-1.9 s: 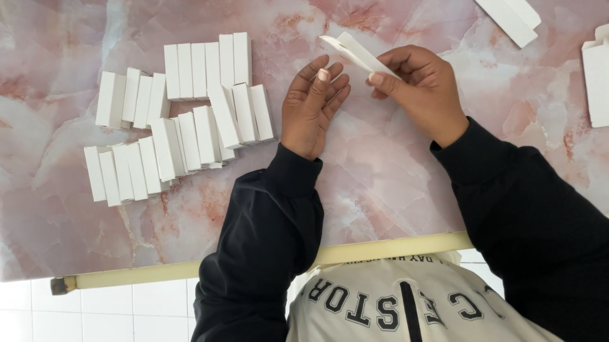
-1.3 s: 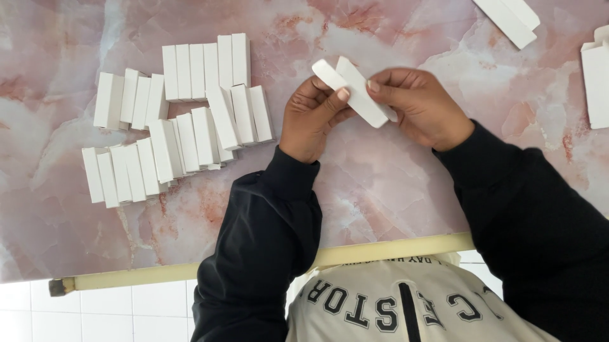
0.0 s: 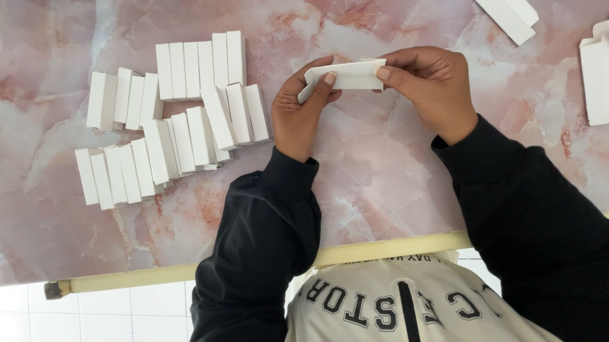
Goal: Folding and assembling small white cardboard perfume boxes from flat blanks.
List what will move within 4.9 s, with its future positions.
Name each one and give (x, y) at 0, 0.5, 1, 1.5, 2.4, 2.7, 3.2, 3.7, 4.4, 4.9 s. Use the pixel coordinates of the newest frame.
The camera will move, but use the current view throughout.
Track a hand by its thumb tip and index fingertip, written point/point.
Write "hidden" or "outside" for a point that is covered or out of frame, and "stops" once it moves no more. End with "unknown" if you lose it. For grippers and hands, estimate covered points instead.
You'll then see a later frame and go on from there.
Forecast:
small white cardboard perfume box: (346, 76) (363, 72) (353, 71) (353, 66) (384, 74) (378, 77) (354, 62) (357, 73) (362, 74) (357, 84)
left hand: (330, 77)/(331, 61) (330, 82)/(337, 67) (316, 73)/(325, 62) (341, 85)/(328, 58) (345, 89)/(330, 78) (347, 89)/(338, 63) (321, 76)/(312, 58) (327, 79)/(319, 59) (355, 98)/(336, 59) (353, 99)/(345, 71)
right hand: (379, 71)/(381, 62) (387, 61)/(388, 56) (378, 68)/(382, 48) (383, 60)/(382, 39) (359, 92)/(375, 52) (363, 86)/(376, 58) (419, 31)/(387, 32) (398, 56)/(392, 58) (358, 92)/(369, 54) (357, 95)/(365, 72)

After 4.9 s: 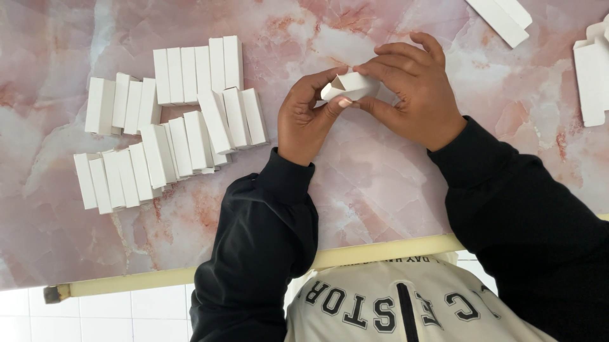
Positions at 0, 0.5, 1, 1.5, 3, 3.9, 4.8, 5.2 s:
small white cardboard perfume box: (353, 86) (340, 80) (347, 85) (333, 104) (357, 76) (348, 96) (360, 97) (351, 102)
left hand: (349, 102)/(341, 74) (317, 80)/(311, 74) (341, 101)/(329, 69) (321, 86)/(320, 82) (313, 78)/(348, 62) (344, 103)/(340, 61) (360, 105)/(356, 78) (347, 99)/(348, 84)
right hand: (354, 97)/(360, 74) (360, 85)/(361, 77) (368, 91)/(364, 80) (352, 107)/(352, 105) (353, 101)/(366, 62) (356, 108)/(348, 70) (368, 91)/(352, 86) (358, 95)/(356, 87)

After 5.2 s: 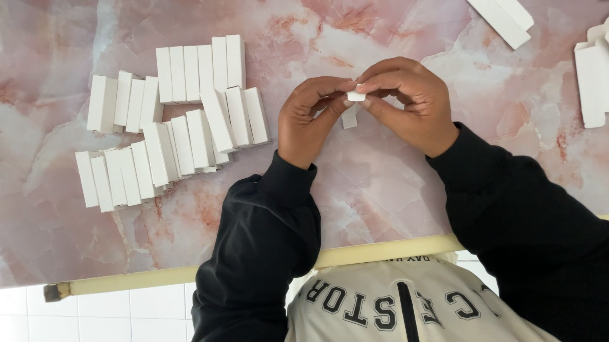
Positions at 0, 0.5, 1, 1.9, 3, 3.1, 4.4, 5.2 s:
small white cardboard perfume box: (354, 103) (353, 100) (354, 100) (368, 60) (344, 93) (341, 96) (362, 107) (361, 102)
left hand: (350, 99)/(351, 85) (347, 100)/(351, 86) (349, 100)/(354, 86) (322, 91)/(330, 69) (343, 101)/(317, 61) (342, 104)/(314, 58) (352, 108)/(356, 98) (360, 116)/(350, 96)
right hand: (361, 95)/(359, 88) (361, 96)/(361, 87) (362, 95)/(362, 89) (388, 81)/(398, 64) (350, 117)/(358, 83) (353, 121)/(354, 82) (366, 104)/(366, 100) (365, 106)/(369, 99)

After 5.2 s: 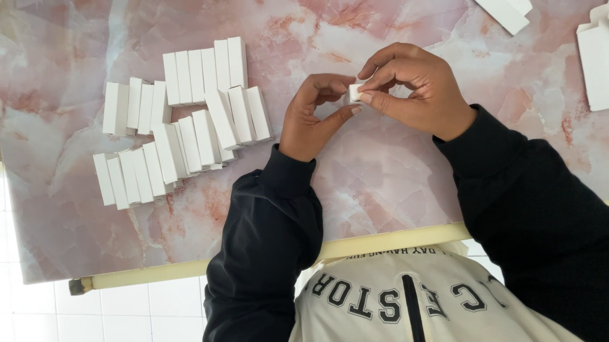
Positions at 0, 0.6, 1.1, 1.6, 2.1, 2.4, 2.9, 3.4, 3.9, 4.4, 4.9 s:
small white cardboard perfume box: (357, 94) (355, 95) (341, 96) (347, 79) (344, 72) (351, 72) (355, 72) (353, 71) (360, 72) (348, 85) (354, 84)
left hand: (357, 108)/(346, 90) (348, 101)/(342, 83) (316, 87)/(316, 73) (321, 79)/(312, 66) (322, 85)/(315, 65) (326, 85)/(322, 69) (335, 94)/(326, 74) (328, 84)/(314, 45) (323, 78)/(318, 56) (329, 83)/(315, 52) (370, 114)/(368, 72)
right hand: (361, 98)/(364, 91) (356, 100)/(357, 83) (345, 118)/(336, 82) (351, 100)/(349, 66) (368, 74)/(364, 46) (375, 70)/(374, 51) (386, 54)/(376, 48) (372, 64)/(362, 50) (362, 81)/(369, 67) (347, 106)/(348, 79) (355, 93)/(347, 50)

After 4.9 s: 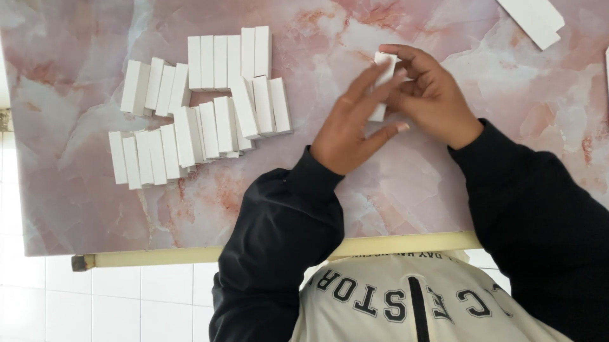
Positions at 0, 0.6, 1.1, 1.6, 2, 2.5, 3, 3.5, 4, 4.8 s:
small white cardboard perfume box: (382, 85) (286, 97) (269, 99) (271, 108) stops
long white cardboard box blank: (531, 16) (531, 16) (531, 16) (531, 16) (531, 16) (531, 16) (562, 3) outside (458, 29) (407, 64)
left hand: (394, 117)/(399, 75) (297, 125)/(313, 117) (279, 134)/(292, 119) (361, 89)/(361, 77) (373, 95)/(380, 80) (376, 89)/(384, 77) outside outside (444, 35)/(430, 25) (362, 77)/(357, 63)
right hand: (383, 95)/(380, 51) (289, 88)/(278, 79) (271, 91)/(263, 77) (368, 72)/(362, 53) (379, 98)/(375, 74) (385, 94)/(381, 71) (551, 11)/outside (543, 25)/(549, 9) (473, 47)/(466, 17) (417, 66)/(415, 55)

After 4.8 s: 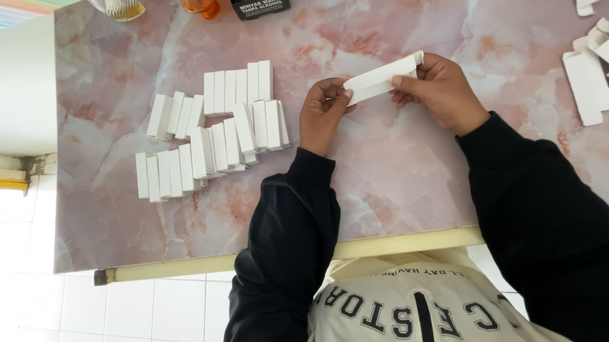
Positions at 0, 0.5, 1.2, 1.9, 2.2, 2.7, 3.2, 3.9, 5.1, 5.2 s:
long white cardboard box blank: (383, 78) (391, 74) (391, 84) (376, 85) (381, 85) (376, 98) (380, 98) (398, 107) (390, 88) (389, 87)
left hand: (349, 93)/(343, 82) (363, 100)/(356, 88) (367, 103)/(359, 79) (353, 95)/(347, 89) (356, 100)/(350, 89) (377, 120)/(360, 85) (371, 109)/(353, 86) (375, 119)/(374, 97) (375, 111)/(380, 92) (375, 110)/(375, 90)
right hand: (393, 80)/(391, 72) (409, 67)/(410, 64) (381, 103)/(389, 88) (388, 90)/(393, 86) (398, 83)/(402, 77) (392, 94)/(392, 87) (392, 96)/(394, 89) (402, 93)/(399, 98) (391, 90)/(387, 90) (391, 93)/(386, 90)

